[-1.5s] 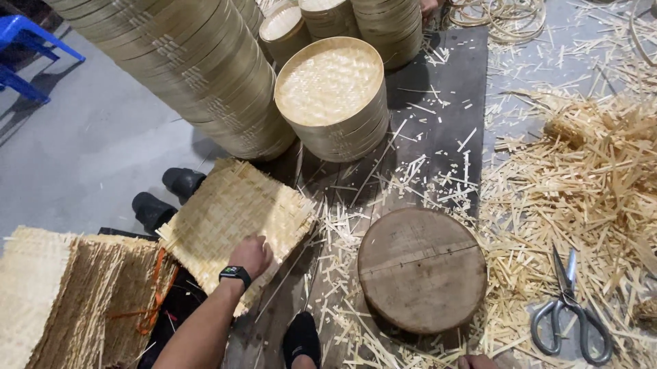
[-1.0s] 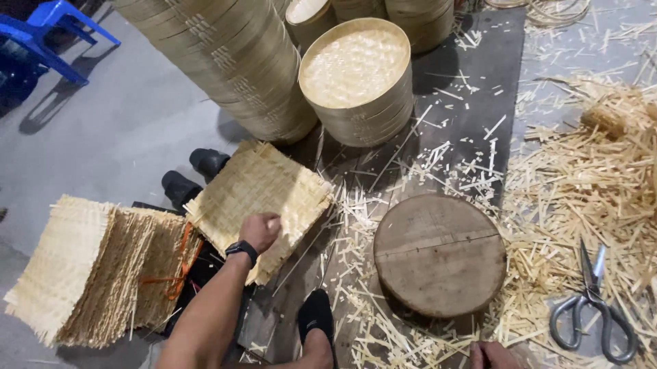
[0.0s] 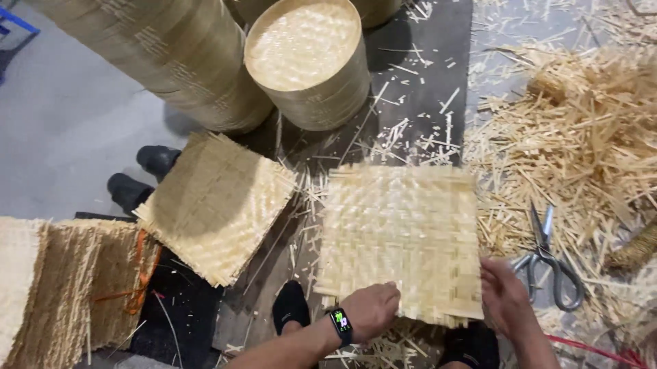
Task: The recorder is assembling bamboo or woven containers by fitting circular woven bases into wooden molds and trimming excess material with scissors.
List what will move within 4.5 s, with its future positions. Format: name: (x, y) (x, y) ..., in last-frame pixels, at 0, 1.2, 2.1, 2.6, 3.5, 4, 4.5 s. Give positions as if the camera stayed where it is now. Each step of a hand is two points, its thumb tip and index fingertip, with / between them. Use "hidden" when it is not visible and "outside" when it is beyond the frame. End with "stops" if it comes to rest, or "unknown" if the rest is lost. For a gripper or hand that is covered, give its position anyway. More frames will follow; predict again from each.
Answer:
square woven bamboo mat: (400, 244) (430, 223) (400, 224) (411, 233) stops
thin bamboo hoop: hidden hidden hidden hidden outside (463, 253) (449, 295)
left hand: (389, 305)/(392, 299) (400, 273)/(403, 273) (387, 266)/(403, 229) (398, 293)/(415, 236) (430, 236)/(414, 209) (376, 195)/(385, 214) (393, 205)/(394, 229)
right hand: (491, 261)/(473, 261) (403, 257)/(408, 226) (406, 262)/(414, 232) outside outside (548, 198)/(561, 152) (424, 206)/(463, 226)

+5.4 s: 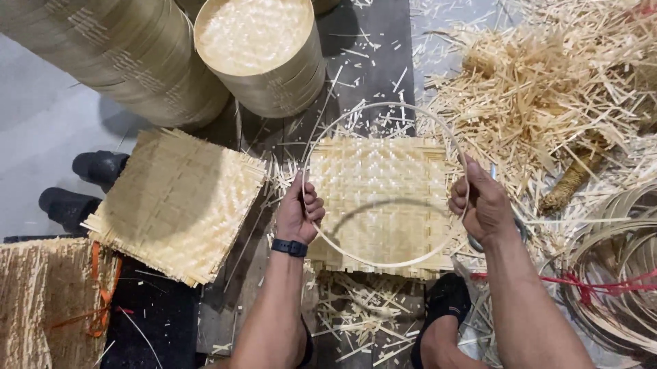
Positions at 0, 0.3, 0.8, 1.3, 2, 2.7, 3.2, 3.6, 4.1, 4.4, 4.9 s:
thin bamboo hoop: (386, 184) (395, 191) (397, 168) (390, 146) (378, 187) (375, 236) (373, 198) stops
left hand: (296, 174)/(307, 189) (304, 182)/(310, 199) (307, 198)/(323, 221) (319, 202)/(339, 205) (286, 195)/(304, 192) (293, 169)/(292, 185) (307, 180)/(303, 172) (314, 197)/(310, 186) (314, 195)/(307, 194) stops
right hand: (477, 162)/(462, 159) (483, 152)/(482, 178) (492, 174)/(470, 195) (470, 182)/(449, 202) (470, 174)/(446, 179) (416, 203)/(406, 175) (436, 191)/(441, 179) (427, 202)/(432, 185) (429, 202)/(435, 195) (431, 203)/(438, 197) (433, 204)/(438, 200)

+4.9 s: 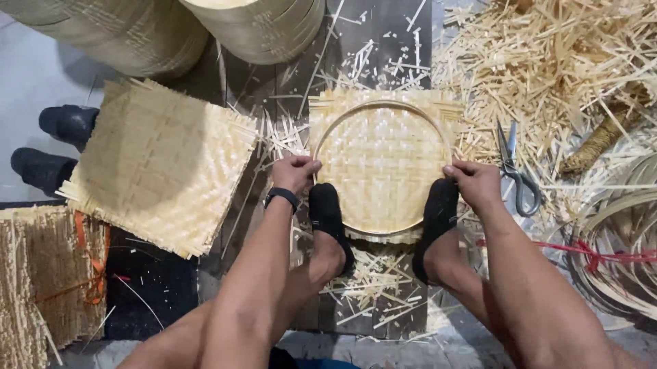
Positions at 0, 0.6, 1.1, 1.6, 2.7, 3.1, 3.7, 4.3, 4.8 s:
square woven bamboo mat: (383, 166) (390, 163) (386, 164) (379, 187) (379, 181) (364, 158) (364, 158) (392, 157) (388, 208)
thin bamboo hoop: (382, 168) (390, 168) (386, 165) (379, 189) (383, 180) (364, 160) (364, 160) (392, 160) (388, 206)
left hand: (318, 163)/(312, 162) (381, 109)/(379, 108) (380, 98)/(375, 110) (378, 115)/(365, 122) (321, 135)/(326, 163) (423, 213)/(417, 203) (439, 240)/(444, 229) (288, 156)/(305, 151) (333, 170)/(315, 160)
right hand: (448, 171)/(453, 166) (354, 237)/(355, 197) (392, 102)/(390, 109) (427, 129)/(426, 148) (332, 117)/(367, 133) (479, 150)/(493, 137) (464, 222)/(469, 215) (470, 176)/(463, 185) (475, 211)/(476, 208)

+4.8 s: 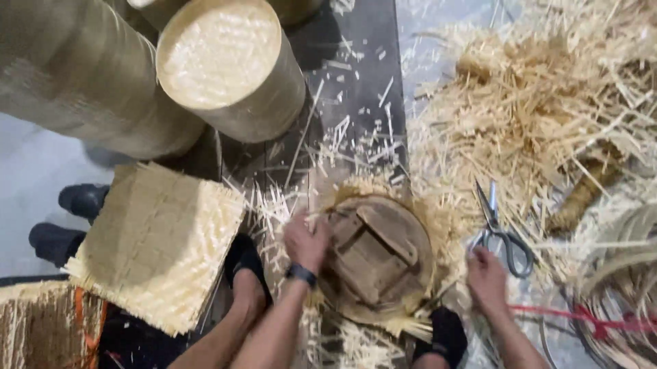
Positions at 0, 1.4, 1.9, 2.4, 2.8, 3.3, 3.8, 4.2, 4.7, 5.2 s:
square woven bamboo mat: (374, 256) (366, 243) (369, 251) (363, 252) (369, 250) (369, 247) (368, 247) (364, 245) (365, 244) (370, 248)
round wooden mold: (374, 254) (365, 241) (368, 248) (364, 250) (367, 250) (368, 247) (366, 249) (362, 247) (363, 246) (367, 249)
thin bamboo hoop: (374, 254) (365, 242) (369, 249) (365, 251) (370, 250) (369, 247) (367, 249) (364, 247) (365, 245) (370, 249)
large metal scissors: (493, 229) (435, 232) (439, 225) (453, 237) (450, 234) (455, 225) (452, 223) (448, 221) (445, 220) (453, 224)
left hand: (321, 219)/(305, 209) (403, 258)/(387, 212) (396, 276)/(398, 227) (384, 285)/(391, 246) (413, 267)/(376, 228) (398, 292)/(381, 239) (369, 291)/(381, 255) (368, 278)/(377, 241) (392, 268)/(375, 219) (383, 286)/(390, 236)
right hand: (469, 254)/(473, 249) (434, 242)/(453, 226) (441, 240)/(465, 232) (454, 245)/(468, 240) (458, 238)/(456, 218) (465, 241)/(474, 242) (448, 243)/(469, 239) (447, 236)/(460, 231) (452, 235)/(457, 232) (456, 244)/(467, 233)

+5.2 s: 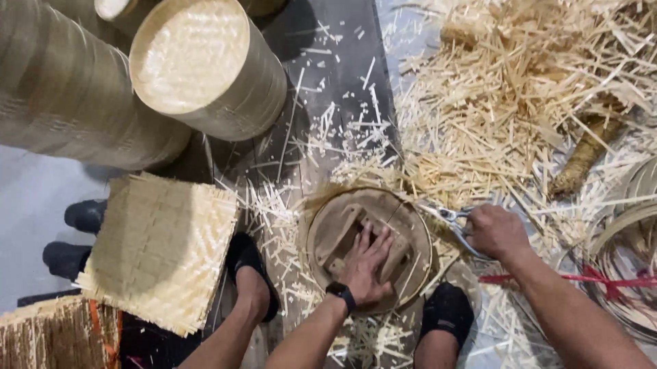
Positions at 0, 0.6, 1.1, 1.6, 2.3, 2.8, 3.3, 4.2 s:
round wooden mold: (369, 250) (370, 249) (373, 252) (377, 253) (372, 262) (374, 260) (378, 256) (374, 270)
thin bamboo hoop: (369, 250) (370, 249) (373, 252) (377, 253) (372, 262) (374, 260) (376, 256) (372, 269)
large metal scissors: (452, 217) (430, 213) (427, 211) (438, 213) (459, 233) (466, 207) (499, 271) (484, 215)
left hand: (387, 286)/(390, 235) (414, 252)/(368, 226) (409, 276)/(378, 232) (398, 290)/(387, 243) (366, 285)/(390, 264) (363, 303)/(391, 267) (389, 197)/(387, 193) (408, 213)/(402, 210)
right hand: (460, 237)/(472, 225) (437, 222)/(450, 201) (448, 220)/(462, 216) (443, 224)/(463, 210) (462, 237)/(476, 226) (461, 223)/(477, 223) (498, 294)/(518, 291) (430, 254)/(433, 255)

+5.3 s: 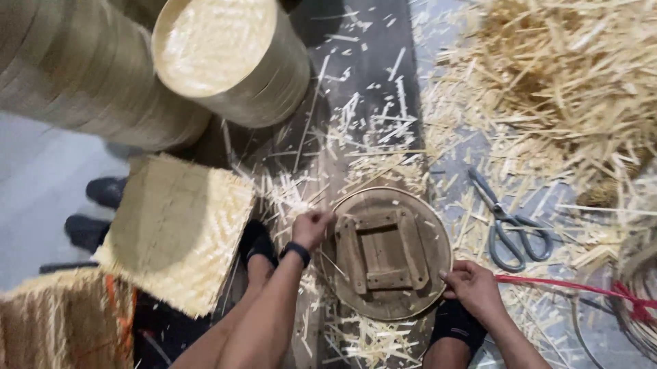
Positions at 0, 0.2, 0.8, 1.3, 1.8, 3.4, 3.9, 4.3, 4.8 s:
square woven bamboo mat: hidden hidden hidden hidden (347, 186) (217, 12) (223, 22) (219, 15) (219, 15)
round wooden mold: (384, 253) (392, 252) (389, 217) (389, 214) (455, 274) (386, 213) stops
thin bamboo hoop: (384, 253) (392, 252) (389, 218) (384, 212) (347, 186) (217, 12) (223, 22) (219, 15) (219, 15)
square woven bamboo mat: (176, 233) (176, 233) (176, 233) (176, 233) (176, 233) (176, 233) (176, 233) (175, 207) (151, 202)
left hand: (330, 220)/(326, 223) (333, 255)/(330, 255) (360, 276)/(355, 274) (356, 249)/(342, 238) (297, 199)/(303, 192) (239, 70)/(250, 62) (243, 77)/(256, 69) (256, 229)/(218, 196) (180, 204)/(178, 206)
right hand: (444, 274)/(447, 272) (448, 272)/(451, 278) (444, 253)/(449, 259) (422, 221)/(412, 207) (490, 228)/(468, 212) unknown

